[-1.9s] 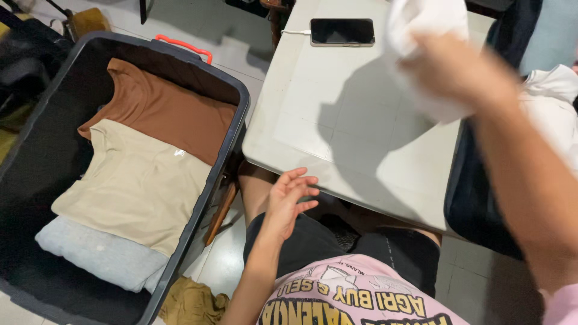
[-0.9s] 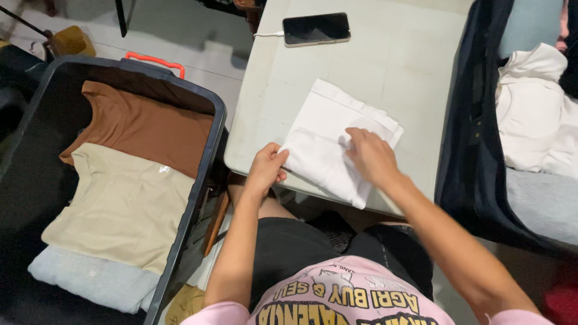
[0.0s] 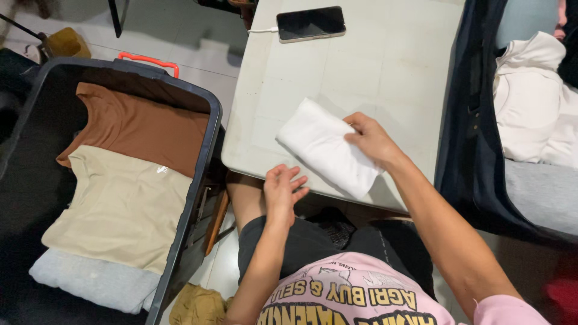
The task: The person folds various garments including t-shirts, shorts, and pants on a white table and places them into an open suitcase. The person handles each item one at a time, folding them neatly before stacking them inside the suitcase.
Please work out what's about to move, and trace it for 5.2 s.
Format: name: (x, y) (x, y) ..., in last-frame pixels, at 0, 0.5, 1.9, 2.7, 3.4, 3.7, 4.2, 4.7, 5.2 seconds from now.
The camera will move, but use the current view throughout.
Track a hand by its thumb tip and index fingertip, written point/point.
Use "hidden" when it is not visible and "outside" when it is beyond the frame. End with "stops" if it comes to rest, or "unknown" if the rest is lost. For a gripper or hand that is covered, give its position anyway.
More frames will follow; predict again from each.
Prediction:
white t-shirt: (327, 147) (324, 159) outside hidden hidden hidden hidden hidden (570, 92)
beige t-shirt: (120, 208) (120, 208) (120, 208) (120, 208) (120, 208) (103, 213) (85, 208) (245, 116) (344, 107)
left hand: (288, 169)/(285, 165) (328, 163)/(317, 148) (400, 170)/(392, 161) (282, 160)/(279, 150) (181, 209)/(176, 183) (193, 193)/(197, 176) (100, 184)/(80, 180) (205, 22)/(196, 23) (294, 188)/(310, 173)
right hand: (343, 138)/(341, 127) (335, 155)/(338, 144) outside (455, 115)/(439, 93) (269, 229)/(248, 216) (268, 233)/(250, 220) (242, 212)/(224, 174) (341, 64)/(336, 52) (430, 170)/(410, 155)

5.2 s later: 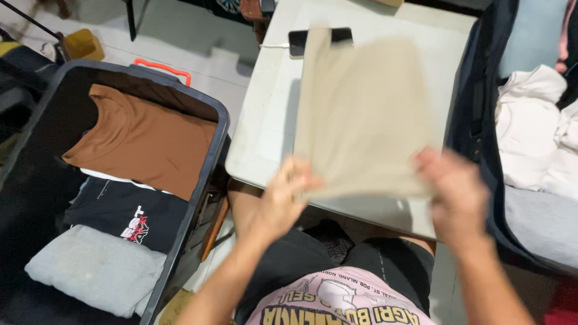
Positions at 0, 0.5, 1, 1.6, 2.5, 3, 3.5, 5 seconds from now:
beige t-shirt: (363, 117) (345, 162) (351, 161) (350, 158) (352, 154) (353, 151) (351, 158) (349, 154)
left hand: (303, 195)/(321, 181) (281, 214)/(303, 198) (317, 133)/(308, 131) (326, 129)/(315, 124) (334, 112)/(330, 101) (311, 135)/(292, 107) (326, 181)/(332, 172) (315, 171)/(308, 168)
right hand: (441, 186)/(422, 169) (394, 221)/(381, 201) (372, 133)/(376, 130) (376, 136)/(376, 134) (394, 130)/(398, 120) (357, 214)/(358, 185) (368, 211)/(352, 194) (348, 149)/(341, 137)

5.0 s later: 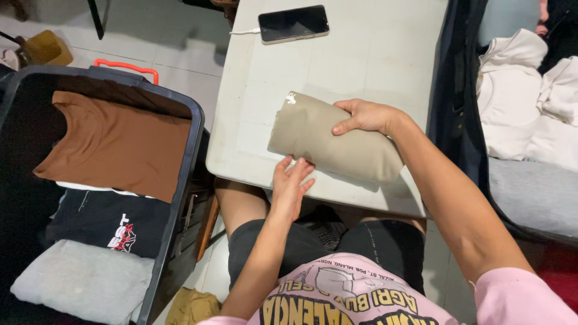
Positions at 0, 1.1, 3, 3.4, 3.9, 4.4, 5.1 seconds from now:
beige t-shirt: (334, 140) (421, 113) hidden hidden hidden hidden hidden
brown shirt: (116, 146) (116, 146) (116, 146) (116, 146) (96, 154) (131, 185) (262, 117)
black and white COVID print shirt: (95, 188) (95, 188) (95, 188) (95, 188) (146, 164) (187, 175) (174, 179)
left hand: (301, 160)/(295, 157) (407, 113)/(392, 83) (264, 122)/(248, 94) (182, 185)/(182, 161) (138, 170)/(132, 155) (141, 180)/(140, 173) (241, 215)/(244, 195)
right hand: (332, 135)/(325, 122) (488, 120)/(500, 99) (404, 112)/(409, 74) (245, 202)/(235, 180) (219, 192)/(210, 182) (202, 156)/(207, 148) (340, 40)/(319, 40)

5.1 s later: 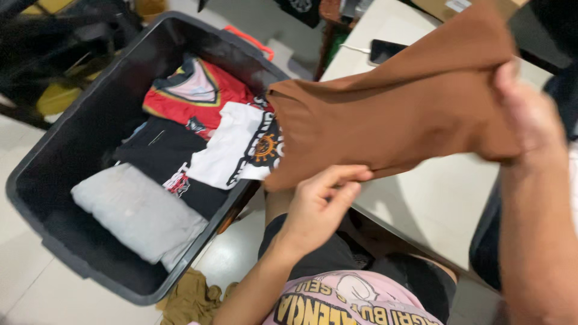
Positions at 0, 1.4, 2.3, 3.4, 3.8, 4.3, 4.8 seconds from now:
brown shirt: (393, 113) (412, 148) (408, 148) (378, 170) (476, 176) (542, 186) outside
left hand: (355, 189)/(362, 172) (333, 160)/(336, 147) (359, 147)/(338, 128) (383, 172)/(375, 159) (463, 174)/(461, 157) (540, 207)/(536, 176) outside
right hand: (500, 71)/(467, 67) (388, 219)/(378, 199) (417, 176)/(434, 161) (390, 170)/(392, 168) (501, 187)/(491, 160) (527, 207)/(569, 180) outside

